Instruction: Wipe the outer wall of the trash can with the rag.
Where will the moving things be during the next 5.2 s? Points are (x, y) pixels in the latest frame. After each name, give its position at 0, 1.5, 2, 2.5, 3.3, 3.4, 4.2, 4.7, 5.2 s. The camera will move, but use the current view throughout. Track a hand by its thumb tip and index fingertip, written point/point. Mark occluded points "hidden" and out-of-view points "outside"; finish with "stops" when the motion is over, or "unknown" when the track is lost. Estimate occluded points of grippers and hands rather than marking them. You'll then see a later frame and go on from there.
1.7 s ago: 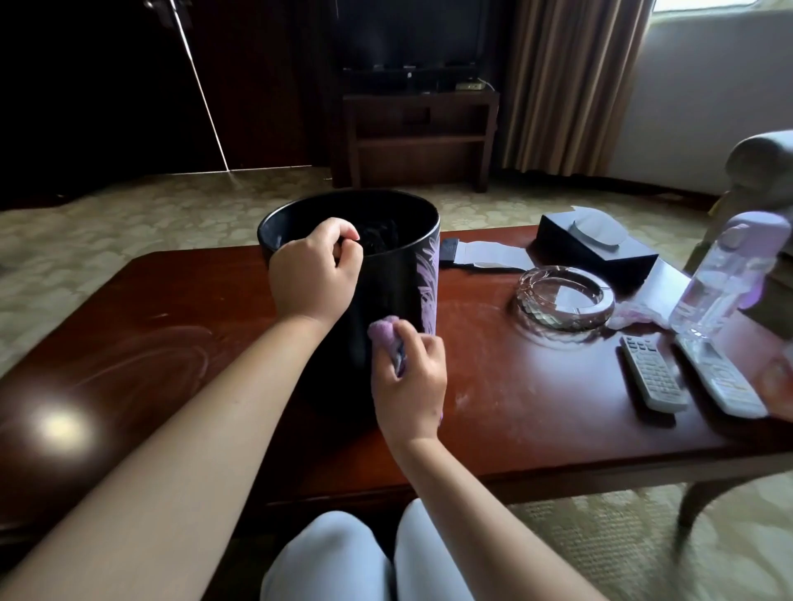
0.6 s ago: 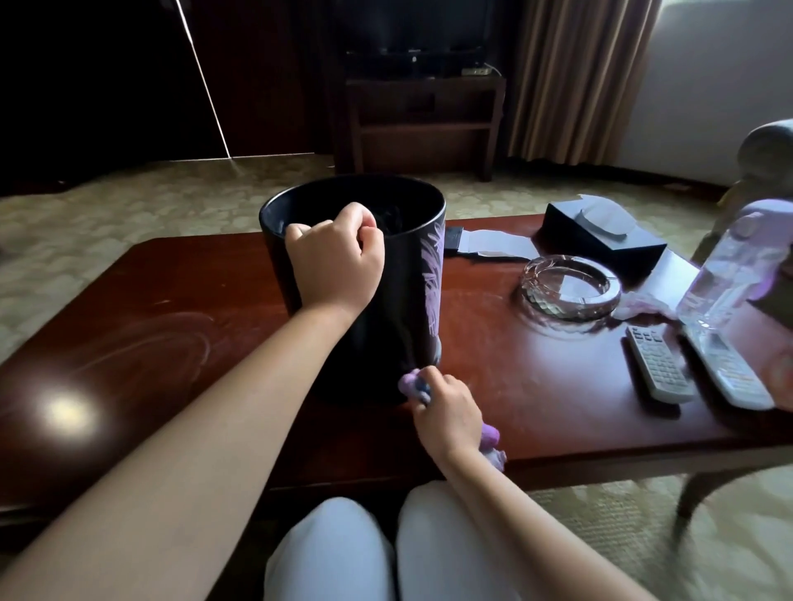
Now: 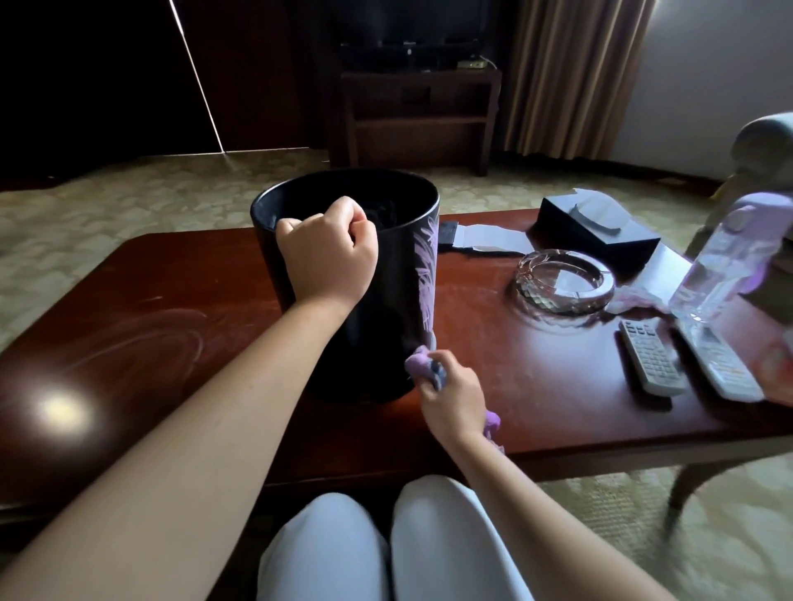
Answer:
purple and grey rag: (441, 389) (452, 396) (464, 397) (447, 400) (460, 394) (458, 402) (462, 400) (466, 399) (441, 397)
left hand: (351, 217)/(359, 227) (367, 207)/(339, 259) (341, 210)/(332, 253) (355, 208)/(337, 255) stops
right hand: (419, 375)/(423, 361) (427, 383)/(427, 364) (439, 378)/(442, 371) (421, 390)/(424, 371) (437, 377)/(437, 358) (427, 388)/(428, 369) (432, 385)/(431, 364) (436, 384)/(433, 364) (414, 377)/(420, 372)

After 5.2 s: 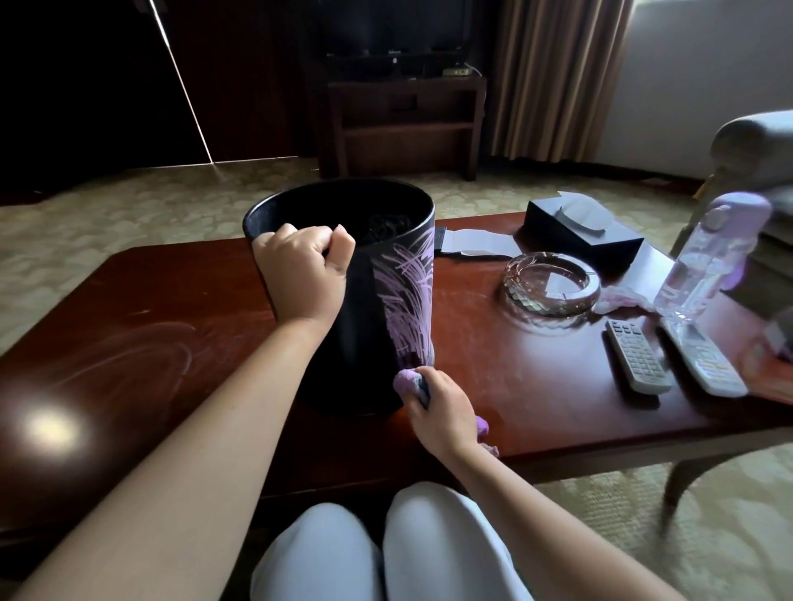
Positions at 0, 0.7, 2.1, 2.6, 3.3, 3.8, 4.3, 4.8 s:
purple and grey rag: (431, 403) (421, 365) (411, 345) (407, 342) (402, 335) (398, 334) (401, 341) (409, 353)
right hand: (404, 383)/(410, 378) (405, 351)/(407, 335) (394, 336)/(401, 316) (390, 333)/(395, 314) (384, 324)/(389, 306) (382, 326)/(385, 302) (386, 331)/(385, 306) (394, 330)/(398, 306)

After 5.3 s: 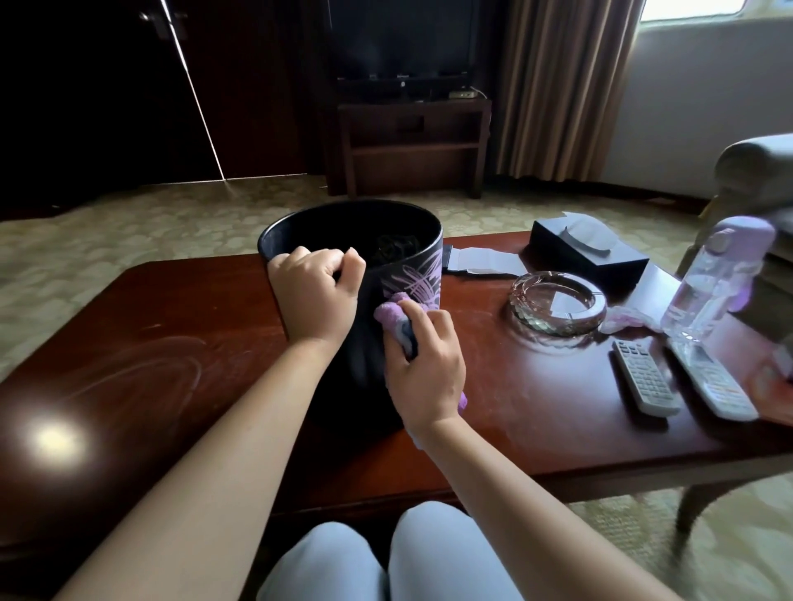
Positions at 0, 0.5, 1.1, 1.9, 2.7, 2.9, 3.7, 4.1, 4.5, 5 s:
black trash can with purple scribbles: (356, 317) (354, 318) (355, 317) (359, 318) (360, 318) (359, 318) (358, 313) (367, 312) stops
purple and grey rag: (404, 340) (391, 350) (395, 312) (405, 314) (424, 437) (425, 411) (461, 431) (463, 432) (465, 433) (442, 412)
left hand: (348, 246)/(337, 286) (345, 243)/(336, 287) (315, 237)/(348, 269) (346, 240)/(334, 281) (344, 242)/(335, 282) (344, 242)/(334, 282) (349, 234)/(338, 277) (340, 233)/(328, 276) (350, 232)/(334, 278) (351, 225)/(337, 277)
right hand: (391, 324)/(398, 299) (378, 335)/(381, 306) (381, 293)/(389, 266) (400, 284)/(408, 261) (415, 411)/(416, 416) (418, 378)/(417, 368) (459, 395)/(453, 392) (462, 397)/(456, 396) (461, 396)/(455, 396) (443, 367)/(441, 361)

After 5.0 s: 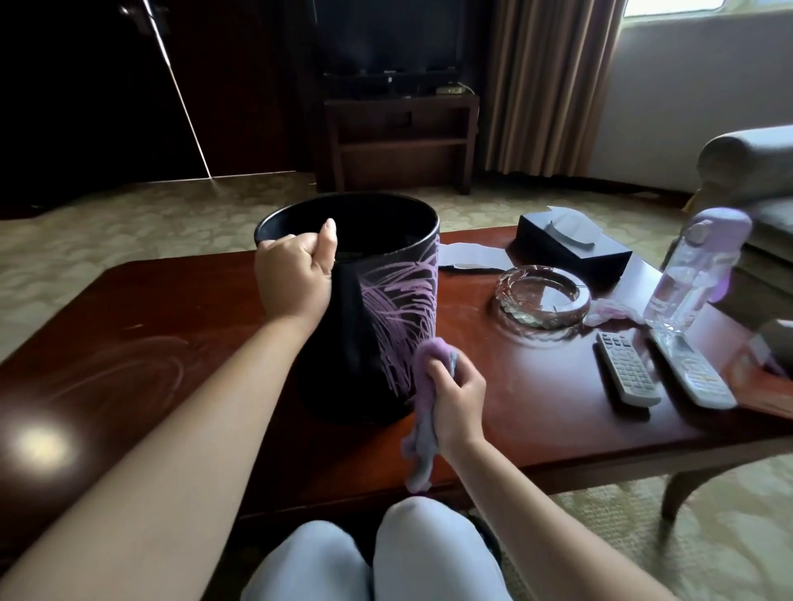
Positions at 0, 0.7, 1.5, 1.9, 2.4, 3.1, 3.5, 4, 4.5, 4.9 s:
purple and grey rag: (425, 406) (375, 357) (389, 392) (402, 411) (406, 416) (418, 427) (432, 429) (429, 422) stops
right hand: (426, 361)/(423, 355) (361, 335)/(365, 314) (373, 369)/(378, 353) (385, 389)/(390, 379) (388, 397)/(394, 389) (409, 405)/(412, 395) (435, 390)/(435, 399) (425, 395)/(426, 379) (421, 393)/(421, 377) (415, 394)/(412, 379)

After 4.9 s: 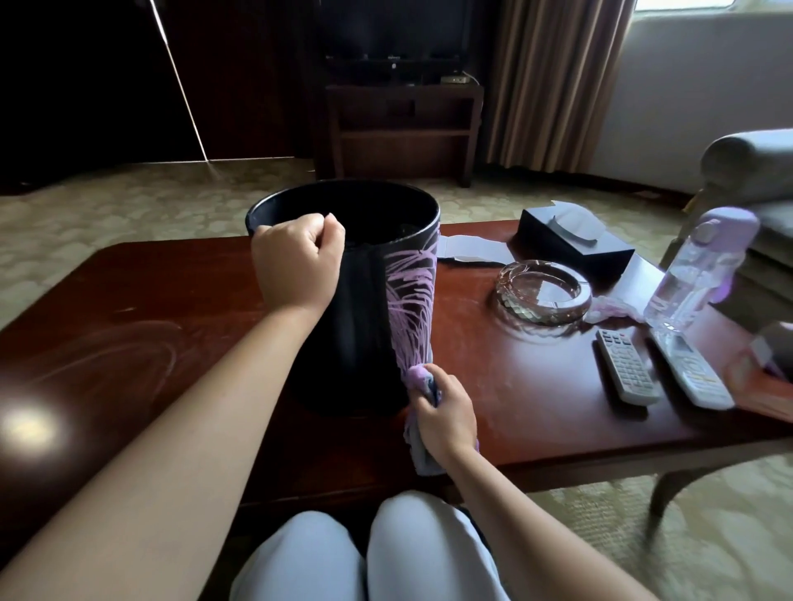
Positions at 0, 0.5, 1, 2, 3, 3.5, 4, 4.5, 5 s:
purple and grey rag: (420, 413) (417, 415) (411, 407) (404, 403) (398, 398) (392, 391) (396, 394) (392, 368) (391, 351)
right hand: (412, 387)/(410, 372) (406, 386)/(407, 375) (404, 384)/(405, 366) (397, 381)/(400, 364) (396, 362)/(402, 345) (393, 349)/(401, 336) (400, 346)/(404, 334) (395, 324)/(396, 313) (391, 311)/(399, 292)

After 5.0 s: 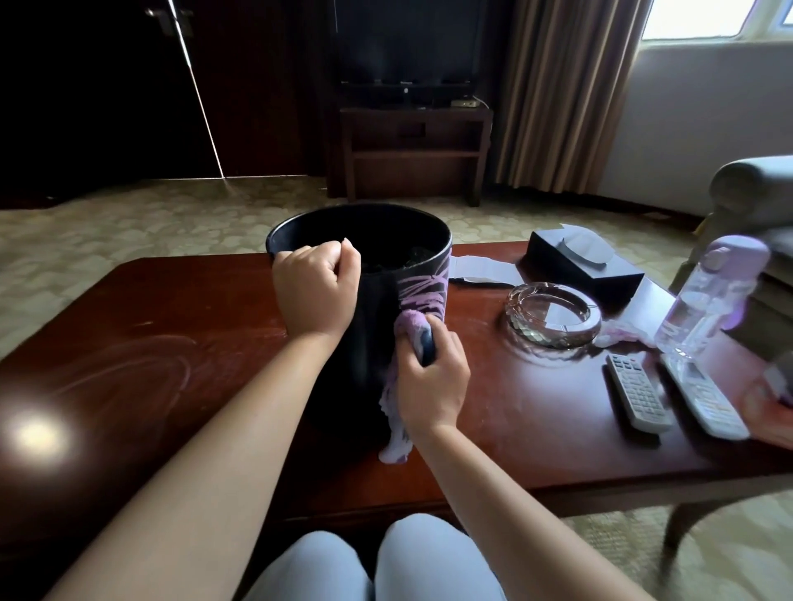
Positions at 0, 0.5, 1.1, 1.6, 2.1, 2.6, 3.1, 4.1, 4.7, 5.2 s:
purple and grey rag: (403, 373) (401, 381) (402, 324) (413, 312) (400, 317) (407, 321) (408, 361) (415, 409) (422, 452) (444, 453)
left hand: (343, 238)/(334, 279) (344, 237)/(333, 279) (344, 238)/(331, 279) (327, 226)/(330, 279) (321, 222)/(335, 263) (374, 244)/(361, 291) (373, 249)/(362, 291) (370, 250)/(358, 292) (367, 250)/(355, 293) (341, 246)/(326, 283)
right hand: (404, 333)/(412, 316) (402, 336)/(411, 322) (401, 277)/(411, 264) (412, 252)/(417, 256) (382, 275)/(391, 256) (407, 278)/(423, 258) (415, 318)/(414, 310) (423, 365)/(421, 362) (428, 395)/(423, 415) (441, 410)/(435, 409)

